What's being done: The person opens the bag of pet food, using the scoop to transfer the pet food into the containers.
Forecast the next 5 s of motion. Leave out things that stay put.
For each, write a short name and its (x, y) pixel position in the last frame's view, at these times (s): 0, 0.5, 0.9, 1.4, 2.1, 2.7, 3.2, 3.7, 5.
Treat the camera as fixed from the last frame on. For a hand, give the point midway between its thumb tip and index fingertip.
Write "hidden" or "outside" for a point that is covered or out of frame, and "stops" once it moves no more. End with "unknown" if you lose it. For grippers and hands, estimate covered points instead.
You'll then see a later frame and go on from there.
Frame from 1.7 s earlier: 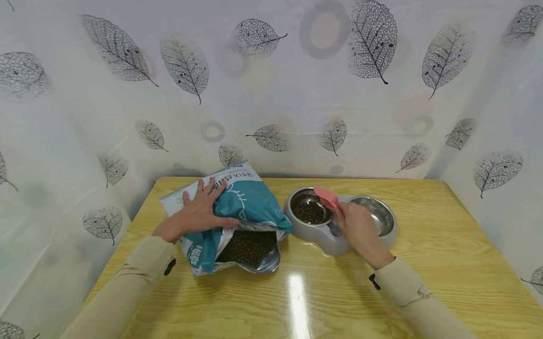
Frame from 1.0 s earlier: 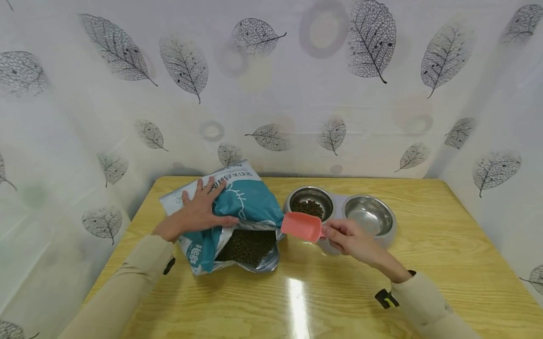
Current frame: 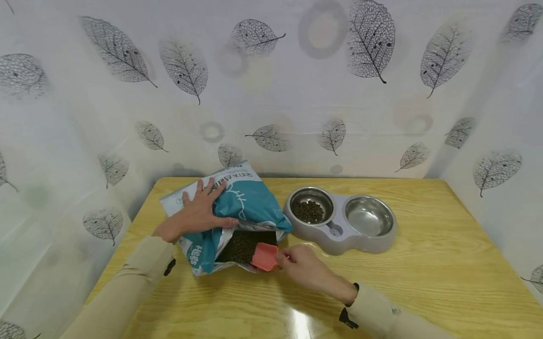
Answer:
pink plastic scoop: (266, 257) (262, 259) (268, 257) (269, 257) (269, 243) (275, 233) (292, 219) (313, 208) (329, 196)
right hand: (278, 264) (271, 266) (278, 265) (282, 265) (291, 255) (294, 249) (308, 235) (323, 219) (335, 211)

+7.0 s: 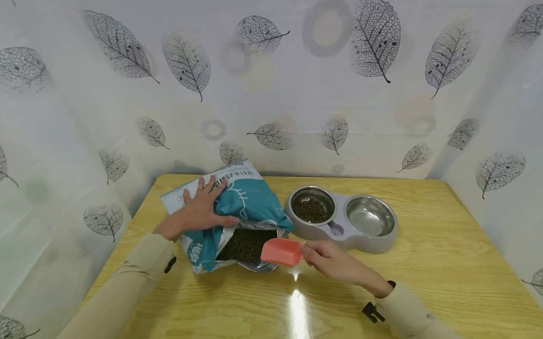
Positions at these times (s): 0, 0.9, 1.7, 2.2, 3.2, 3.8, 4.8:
pink plastic scoop: (284, 252) (265, 255) (267, 253) (271, 247) (301, 217) (321, 205) (326, 194)
right hand: (306, 259) (278, 261) (281, 259) (289, 257) (318, 230) (332, 212) (332, 207)

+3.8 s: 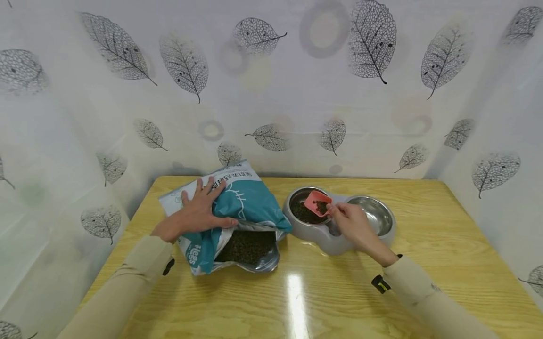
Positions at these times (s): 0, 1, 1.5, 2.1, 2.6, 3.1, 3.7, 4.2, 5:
pink plastic scoop: (319, 205) (324, 194) (328, 197) (298, 225) (285, 248) (273, 253) (262, 256) (262, 254) (266, 251)
right hand: (330, 212) (330, 207) (333, 209) (316, 236) (301, 256) (284, 260) (273, 263) (271, 263) (281, 261)

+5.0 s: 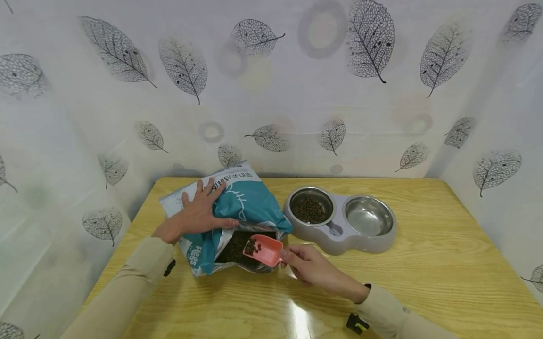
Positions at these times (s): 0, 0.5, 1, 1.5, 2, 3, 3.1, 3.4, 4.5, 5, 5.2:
pink plastic scoop: (266, 251) (268, 248) (282, 228) (309, 208) (326, 203) (306, 217) (298, 228) (284, 248) (265, 256) stops
right hand: (281, 261) (284, 260) (298, 245) (317, 221) (332, 217) (321, 231) (318, 240) (305, 257) (276, 264) (273, 261) (278, 263)

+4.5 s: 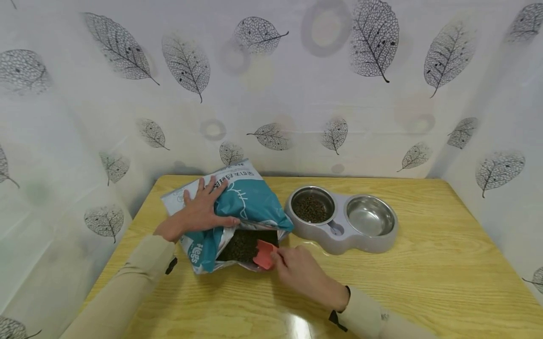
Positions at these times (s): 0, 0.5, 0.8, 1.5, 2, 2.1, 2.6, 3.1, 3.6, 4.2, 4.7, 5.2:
pink plastic scoop: (266, 255) (266, 254) (269, 256) (271, 248) (274, 244) (276, 240) (303, 214) (327, 201) (328, 198) (312, 212) (285, 248) (273, 260)
right hand: (277, 262) (275, 260) (279, 262) (289, 258) (296, 257) (298, 254) (315, 227) (332, 211) (336, 216) (327, 228) (305, 256) (285, 266)

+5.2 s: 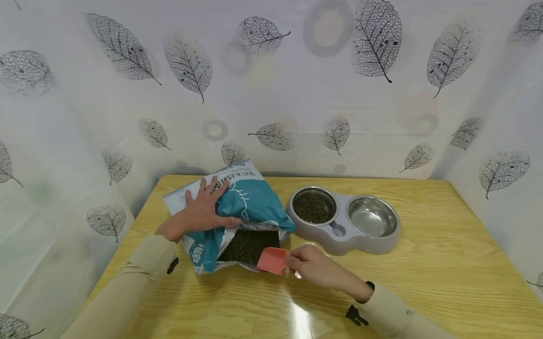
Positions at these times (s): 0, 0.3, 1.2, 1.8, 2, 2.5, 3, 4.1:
pink plastic scoop: (274, 261) (267, 259) (268, 253) (278, 238) (282, 233) (303, 215) (329, 205) (330, 202)
right hand: (286, 266) (281, 264) (284, 262) (296, 252) (300, 248) (315, 229) (336, 216) (335, 220)

